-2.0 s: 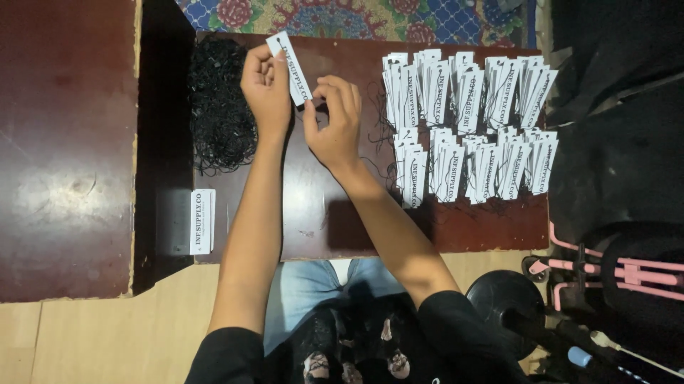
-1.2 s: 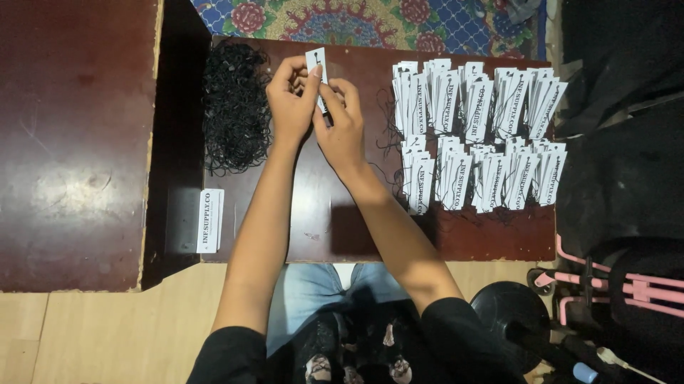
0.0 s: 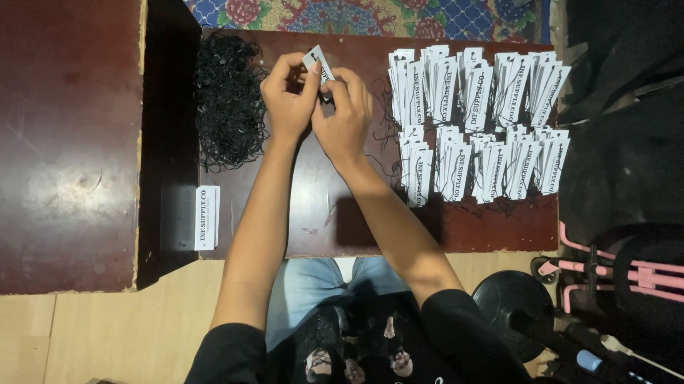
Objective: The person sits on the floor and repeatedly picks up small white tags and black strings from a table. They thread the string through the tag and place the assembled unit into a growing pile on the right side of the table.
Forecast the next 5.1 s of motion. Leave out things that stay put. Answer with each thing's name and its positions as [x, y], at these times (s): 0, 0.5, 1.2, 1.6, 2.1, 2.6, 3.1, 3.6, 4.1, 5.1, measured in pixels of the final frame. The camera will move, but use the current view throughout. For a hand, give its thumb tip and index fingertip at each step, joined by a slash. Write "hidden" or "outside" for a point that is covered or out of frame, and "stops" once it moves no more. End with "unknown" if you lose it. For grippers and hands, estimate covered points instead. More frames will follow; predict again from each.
white tag with black string: [320, 68] [319, 69] [315, 66] [305, 65] [278, 58] [291, 59] [315, 68] [313, 71] [473, 14] hidden
left hand: [316, 65]/[313, 65] [310, 63]/[309, 64] [309, 64]/[309, 65] [296, 58]/[294, 55] [265, 49]/[259, 42] [277, 51]/[277, 47] [313, 63]/[310, 58] [289, 58]/[307, 59] [287, 51]/[310, 58] [244, 43]/[273, 46]
right hand: [322, 92]/[323, 93] [326, 92]/[325, 100] [319, 94]/[319, 95] [323, 99]/[321, 96] [319, 93]/[309, 86] [338, 94]/[331, 76] [318, 91]/[317, 80] [316, 90]/[318, 83] [448, 52]/[463, 45] [342, 108]/[351, 104]

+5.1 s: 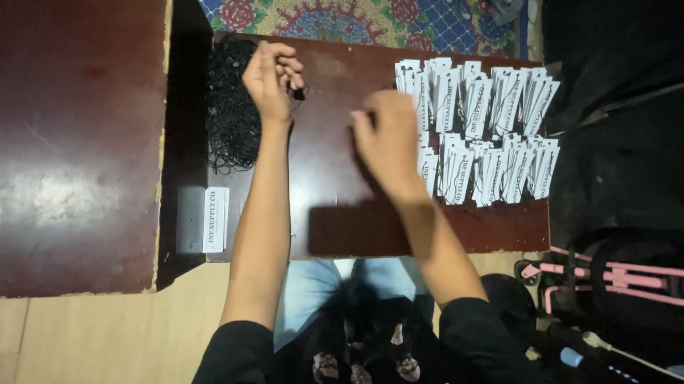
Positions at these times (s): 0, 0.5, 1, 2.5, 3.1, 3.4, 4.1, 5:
black string: hidden [284, 111] [302, 99] [316, 80] [299, 107] [292, 97] [343, 113] [336, 125]
left hand: [265, 48]/[291, 52] [229, 58]/[261, 67] [196, 58]/[236, 58] [263, 54]/[279, 82] [224, 68]/[239, 93] [253, 87]/[260, 105] [350, 94]/[355, 90] [350, 97]/[355, 93]
right hand: [357, 114]/[366, 111] [287, 120]/[283, 114] [314, 99]/[311, 102] [352, 78]/[350, 79] [321, 110]/[314, 103] [305, 113]/[283, 97] [278, 126]/[268, 122] [222, 210]/[212, 203]

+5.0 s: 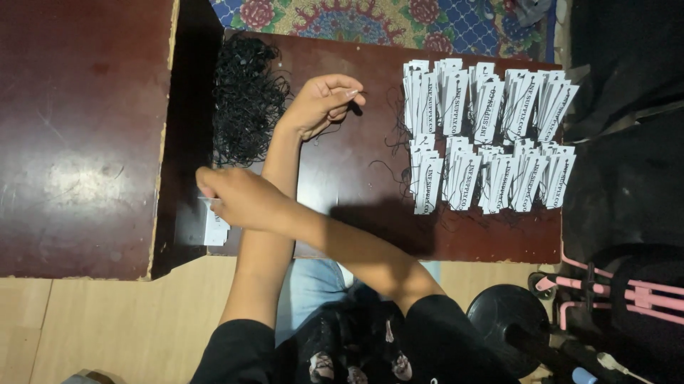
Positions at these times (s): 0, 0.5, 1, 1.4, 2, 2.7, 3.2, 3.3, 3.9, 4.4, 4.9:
white printed tag: [215, 217] [340, 71] [350, 72] [375, 76] [367, 78] [375, 80] [366, 84] [365, 83] [363, 82] [365, 83] [356, 82]
black string: [340, 122] [326, 122] [323, 122] [324, 122] [326, 120] [326, 121] [324, 119] [324, 120] [328, 119] [319, 125] [320, 125]
left hand: [355, 94]/[360, 90] [345, 85]/[348, 68] [346, 80]/[347, 58] [347, 78]/[347, 59] [344, 74]/[347, 73] [334, 66]/[339, 58] [339, 72]/[338, 59] [338, 72]/[338, 57] [348, 77]/[353, 70] [342, 73]/[348, 70] [340, 74]/[348, 66]
right hand: [222, 201]/[212, 195] [346, 77]/[347, 73] [359, 82]/[355, 72] [370, 77]/[374, 71] [363, 78]/[365, 71] [371, 80]/[374, 73] [361, 85]/[365, 77] [360, 83]/[364, 76] [358, 83]/[362, 65] [361, 84]/[365, 66] [353, 84]/[352, 64]

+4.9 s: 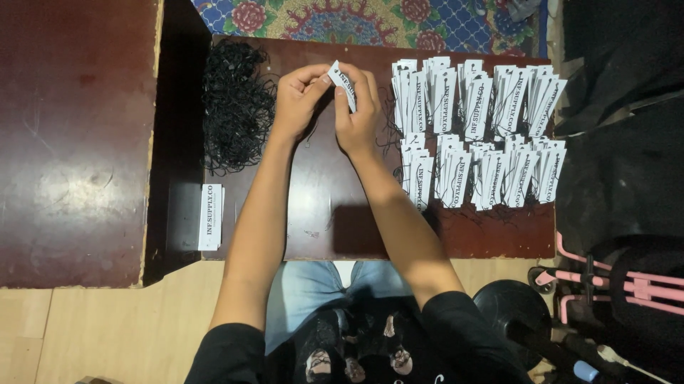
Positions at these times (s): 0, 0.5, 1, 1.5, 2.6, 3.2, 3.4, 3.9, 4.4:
white printed tag: [344, 84] [338, 74] [345, 76] [333, 71] [309, 72] [318, 68] [317, 69] [293, 62] [294, 62]
black string: [311, 128] [313, 123] [327, 94] [322, 90] [326, 100] [332, 99] [331, 99] [317, 91] [318, 99]
left hand: [330, 76]/[337, 68] [329, 73]/[334, 68] [334, 77]/[343, 78] [317, 64]/[320, 69] [281, 55]/[288, 53] [291, 55]/[296, 51] [321, 66]/[321, 71] [291, 56]/[292, 74] [292, 57]/[296, 67]
right hand: [342, 87]/[340, 66] [339, 80]/[338, 70] [347, 81]/[344, 78] [328, 98]/[325, 102] [318, 96]/[322, 85] [325, 92]/[326, 81] [325, 93]/[327, 81] [323, 95]/[319, 89] [329, 92]/[325, 87]

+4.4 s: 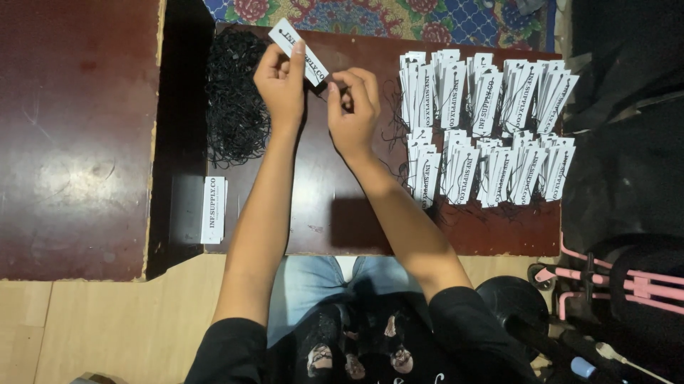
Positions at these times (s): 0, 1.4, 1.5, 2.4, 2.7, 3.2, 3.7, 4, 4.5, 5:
white printed tag: [299, 52] [561, 147] [576, 162] [556, 172] hidden hidden hidden hidden hidden hidden
black string: hidden hidden hidden hidden hidden [276, 98] [304, 75] [309, 68] [305, 86] [322, 81]
left hand: [298, 47]/[302, 58] [314, 52]/[330, 66] [315, 52]/[331, 64] [239, 45]/[274, 46] [194, 42]/[233, 43] [197, 41]/[233, 42] [288, 51]/[300, 94] [302, 53]/[311, 86] [265, 41]/[274, 36] [321, 60]/[336, 64]
right hand: [336, 84]/[332, 79] [530, 172]/[545, 169] [550, 185]/[563, 181] [470, 170]/[462, 174] [314, 140]/[308, 130] [283, 104]/[279, 101] [313, 69]/[312, 67] [322, 74]/[311, 70] [335, 95]/[325, 97] [332, 85]/[326, 79]

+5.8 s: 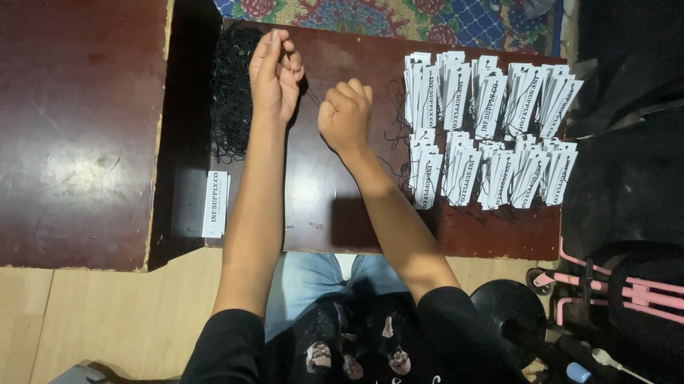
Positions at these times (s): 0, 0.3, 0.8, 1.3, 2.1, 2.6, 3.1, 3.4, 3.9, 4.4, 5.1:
white printed tag: [215, 204] [215, 204] [215, 204] [215, 204] [215, 204] [215, 211] [344, 64] [349, 74] [348, 78] [353, 81] [353, 83]
black string: [311, 94] [310, 91] [311, 93] [314, 92] [317, 119] [318, 120] [317, 120] [316, 120] [314, 118] [317, 119] [320, 118]
left hand: [277, 37]/[285, 35] [266, 35]/[273, 32] [267, 33]/[274, 29] [279, 37]/[286, 33] [339, 68]/[341, 72] [340, 66]/[343, 71] [337, 68]/[339, 67] [338, 63]/[343, 61] [337, 63]/[347, 61] [340, 65]/[347, 65] [344, 66]/[351, 69]
right hand: [338, 104]/[341, 116] [340, 104]/[342, 115] [342, 103]/[343, 114] [342, 102]/[342, 111] [228, 172]/[238, 166] [236, 181]/[217, 175] [341, 71]/[342, 67] [348, 82]/[348, 66] [349, 85]/[345, 61] [349, 86]/[348, 65] [349, 84]/[351, 66]

